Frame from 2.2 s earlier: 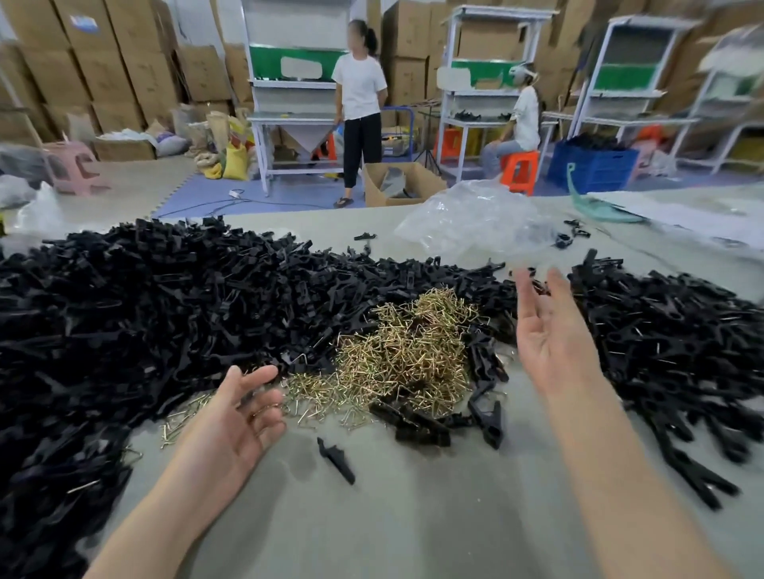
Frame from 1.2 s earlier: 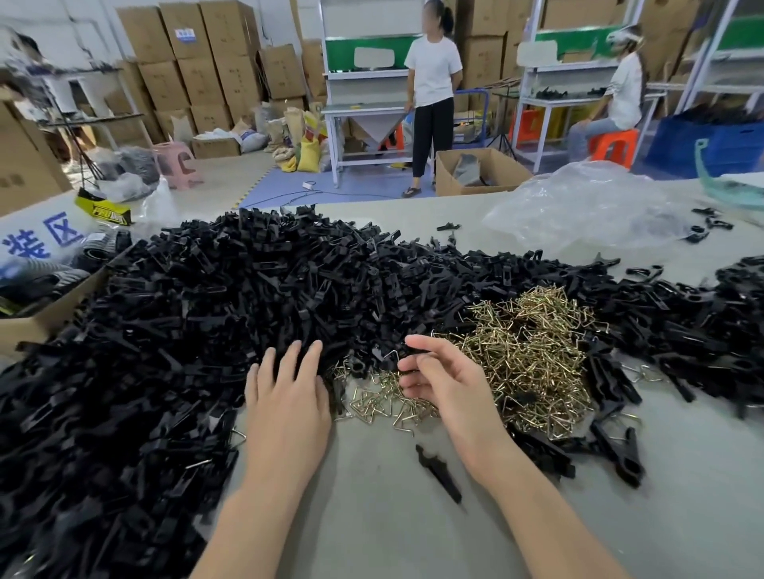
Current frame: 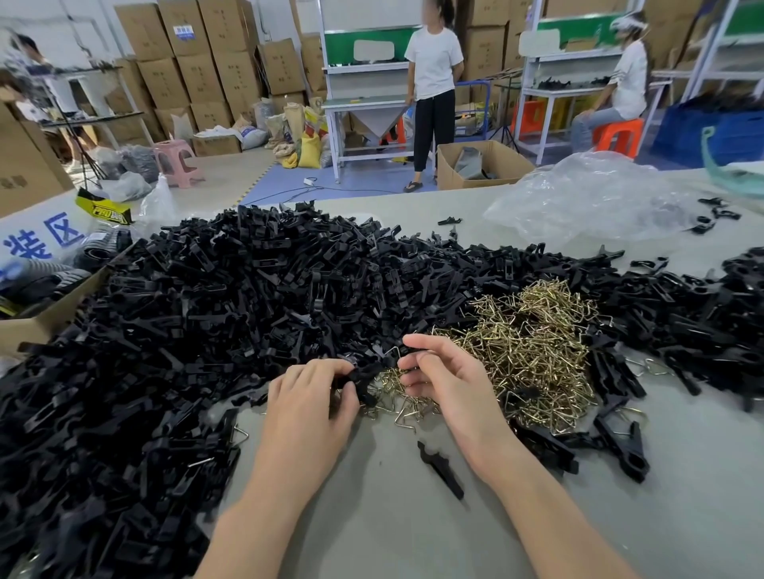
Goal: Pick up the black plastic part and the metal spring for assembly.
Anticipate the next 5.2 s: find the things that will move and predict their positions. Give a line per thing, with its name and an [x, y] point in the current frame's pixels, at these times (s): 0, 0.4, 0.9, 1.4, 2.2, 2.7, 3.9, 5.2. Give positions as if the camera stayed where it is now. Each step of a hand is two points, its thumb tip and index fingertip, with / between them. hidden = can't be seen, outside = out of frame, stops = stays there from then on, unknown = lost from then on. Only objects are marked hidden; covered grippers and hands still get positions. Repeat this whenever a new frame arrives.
black plastic clip half: [350, 380] [368, 398] [365, 369] [356, 366] [382, 358] [381, 362] [384, 359] [428, 331]
black plastic clip half: hidden hidden hidden [396, 363] [401, 359] [400, 362] [404, 361] [429, 337]
left hand: [349, 390]/[349, 374] [378, 410]/[378, 394] [363, 379]/[361, 371] [361, 372]/[352, 359] [375, 375]/[378, 353] [370, 373]/[374, 368] [374, 374]/[379, 371] [394, 416]/[388, 403]
right hand: [420, 357]/[401, 342] [418, 358]/[399, 345] [413, 349]/[400, 333] [396, 354]/[399, 371] [385, 377]/[384, 352] [381, 379]/[375, 361] [384, 377]/[378, 362] [410, 350]/[409, 334]

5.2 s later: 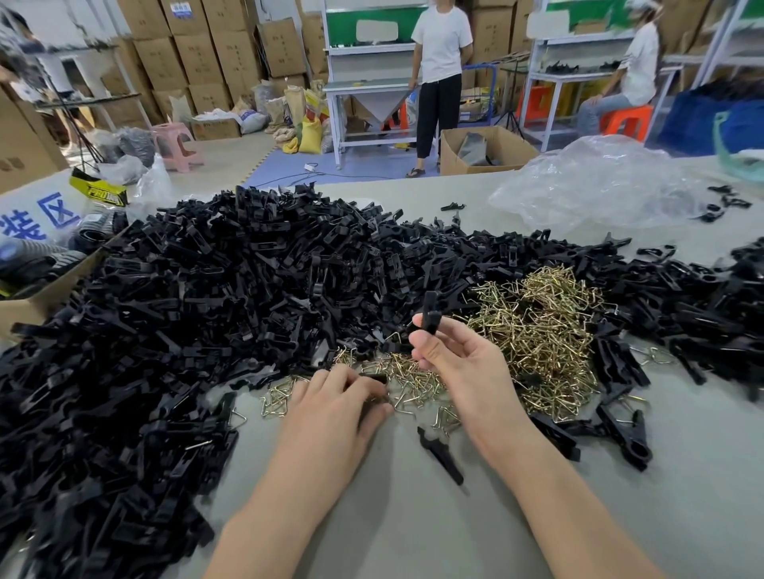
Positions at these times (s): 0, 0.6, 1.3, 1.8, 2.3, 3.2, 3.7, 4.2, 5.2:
black plastic clip half: [430, 316] [388, 342] [392, 337] [385, 350] [381, 363] [378, 369] [362, 372] [368, 382] [381, 403]
black plastic clip half: [431, 322] [391, 348] [395, 343] [390, 356] [386, 369] [379, 375] [364, 377] [370, 387] [385, 407]
brass wire spring: hidden [367, 363] [366, 361] [357, 347] [362, 355] [360, 360] hidden hidden hidden
left hand: [394, 401]/[388, 389] [357, 362]/[373, 350] [356, 358]/[368, 346] [348, 351]/[354, 353] [357, 353]/[356, 360] [354, 360]/[356, 365] [388, 358]/[382, 384] [385, 353]/[397, 398] [387, 353]/[407, 368]
right hand: [412, 335]/[411, 319] [377, 367]/[369, 340] [384, 359]/[373, 338] [378, 371]/[377, 331] [377, 381]/[370, 345] [374, 386]/[373, 348] [377, 389]/[373, 361] [367, 379]/[359, 353] [354, 413]/[357, 404]

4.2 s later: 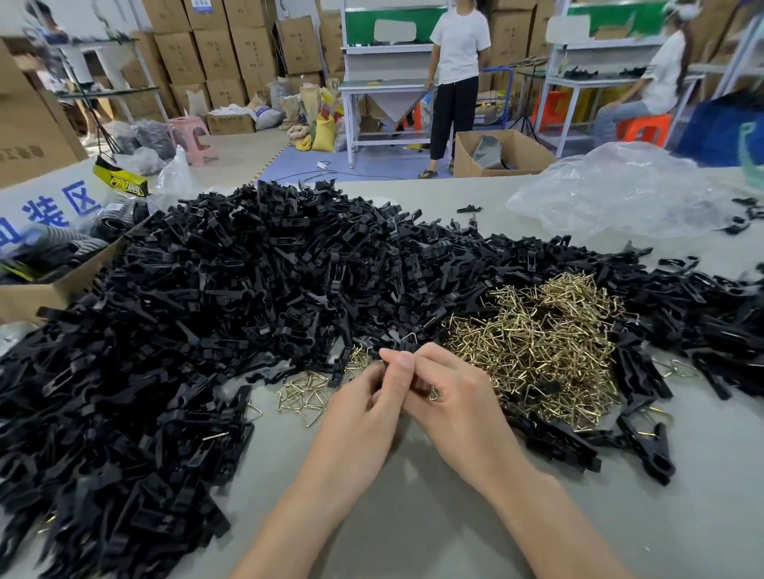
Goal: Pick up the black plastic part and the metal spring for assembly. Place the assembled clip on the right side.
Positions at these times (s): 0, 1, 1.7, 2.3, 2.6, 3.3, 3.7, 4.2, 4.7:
black plastic clip half: [387, 381] [400, 403] [400, 355] hidden hidden hidden hidden hidden hidden
black plastic clip half: [389, 386] [404, 408] [404, 363] hidden hidden hidden hidden hidden hidden
black plastic clip half: hidden hidden hidden hidden hidden [327, 348] [317, 351] [402, 352] [380, 336]
black plastic clip half: hidden hidden hidden hidden hidden hidden hidden [407, 362] [433, 341]
left hand: [408, 353]/[416, 399] [407, 354]/[427, 369] [373, 339]/[406, 351] [379, 363]/[404, 362] [366, 367]/[359, 342] [317, 355]/[312, 344] [325, 348]/[324, 343] [391, 347]/[407, 340] [381, 345]/[382, 325]
right hand: [386, 378]/[378, 352] [373, 412]/[376, 403] [418, 374]/[412, 344] [723, 279]/outside [452, 351]/[454, 303] [442, 364]/[421, 342] [440, 365]/[419, 343] [399, 375]/[401, 333] [424, 357]/[419, 334]

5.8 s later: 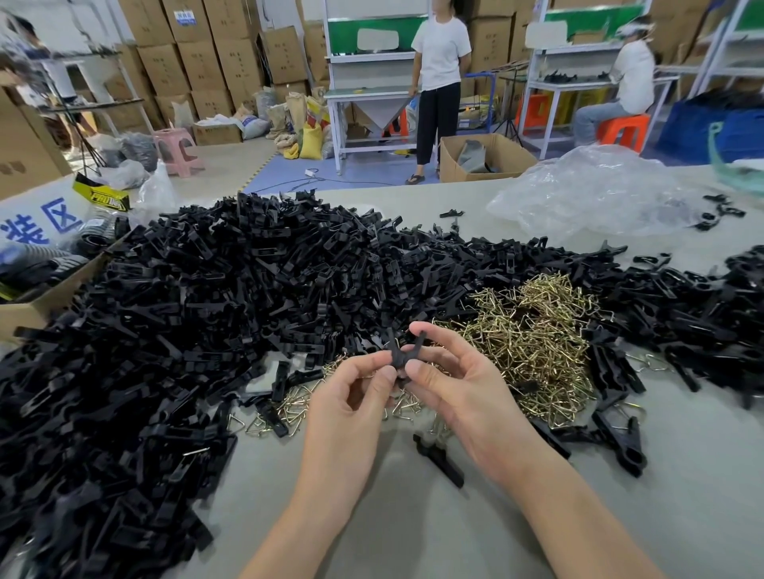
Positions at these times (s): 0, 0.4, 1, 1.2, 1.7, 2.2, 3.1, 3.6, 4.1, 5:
black plastic clip half: [398, 357] [407, 346] [428, 339] [428, 339] [403, 350] [387, 370] [379, 379] [391, 404] [391, 404] [446, 327]
black plastic clip half: [414, 351] [408, 352] [432, 345] [431, 345] [406, 356] [391, 376] [382, 383] [395, 406] [396, 408] [452, 333]
brass wire spring: hidden hidden hidden hidden [387, 348] [371, 367] hidden hidden hidden hidden
left hand: [390, 371]/[398, 359] [378, 372]/[399, 355] [370, 394]/[368, 383] [410, 408]/[403, 395] [370, 363]/[378, 363] [355, 357]/[360, 356] [365, 361]/[401, 388] [383, 354]/[429, 369] [387, 355]/[426, 374] [369, 361]/[390, 357]
right hand: [404, 367]/[406, 328] [393, 366]/[381, 352] [420, 356]/[414, 330] [421, 357]/[415, 332] [400, 370]/[403, 346] [388, 387]/[388, 362] [370, 394]/[379, 368] [364, 406]/[360, 394] [364, 407]/[366, 400] [457, 345]/[458, 325]

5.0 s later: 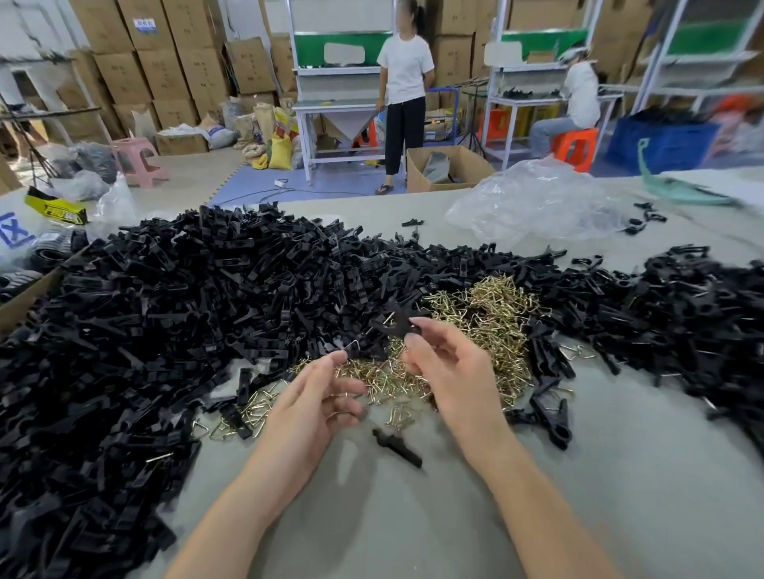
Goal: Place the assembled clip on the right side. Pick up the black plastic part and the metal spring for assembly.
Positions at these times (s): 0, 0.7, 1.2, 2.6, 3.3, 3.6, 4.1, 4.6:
black plastic clip half: hidden hidden [303, 385] [300, 348] [323, 354] [313, 349] [310, 346] [324, 352]
left hand: [327, 360]/[349, 356] [307, 376]/[289, 347] [312, 376]/[312, 375] [300, 351]/[307, 329] [303, 344]/[319, 350] [305, 352]/[315, 343] [307, 355]/[311, 334] [307, 350]/[320, 342]
right hand: [406, 341]/[406, 322] [383, 328]/[370, 313] [369, 350]/[349, 337] [340, 362]/[331, 348] [355, 351]/[343, 342] [354, 351]/[345, 341] [347, 357]/[336, 346] [336, 367]/[327, 357]

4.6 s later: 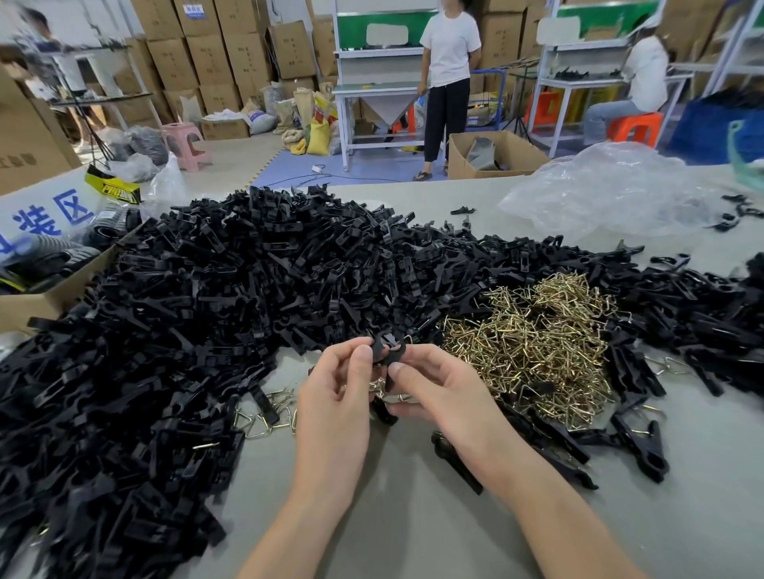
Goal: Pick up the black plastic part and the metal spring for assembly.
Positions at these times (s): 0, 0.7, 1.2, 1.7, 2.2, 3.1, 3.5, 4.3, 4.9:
black plastic clip half: [380, 350] [389, 350] [399, 353] [435, 332] [431, 336] [417, 343] [389, 358] [387, 405] [387, 418]
black plastic clip half: [396, 352] [394, 355] [401, 359] [435, 339] [434, 342] [418, 350] [391, 365] [391, 409] [391, 423]
left hand: [363, 347]/[376, 340] [369, 350]/[387, 346] [371, 358]/[378, 341] [345, 395]/[349, 371] [394, 389]/[395, 378] [359, 353]/[368, 349] [370, 357]/[365, 336] [392, 373]/[415, 361] [386, 373]/[411, 382]
right hand: [391, 367]/[382, 355] [391, 367]/[383, 355] [399, 361]/[398, 337] [435, 337]/[438, 315] [427, 349]/[435, 327] [416, 353]/[411, 328] [397, 368]/[387, 341] [362, 417]/[351, 400] [358, 428]/[357, 422]

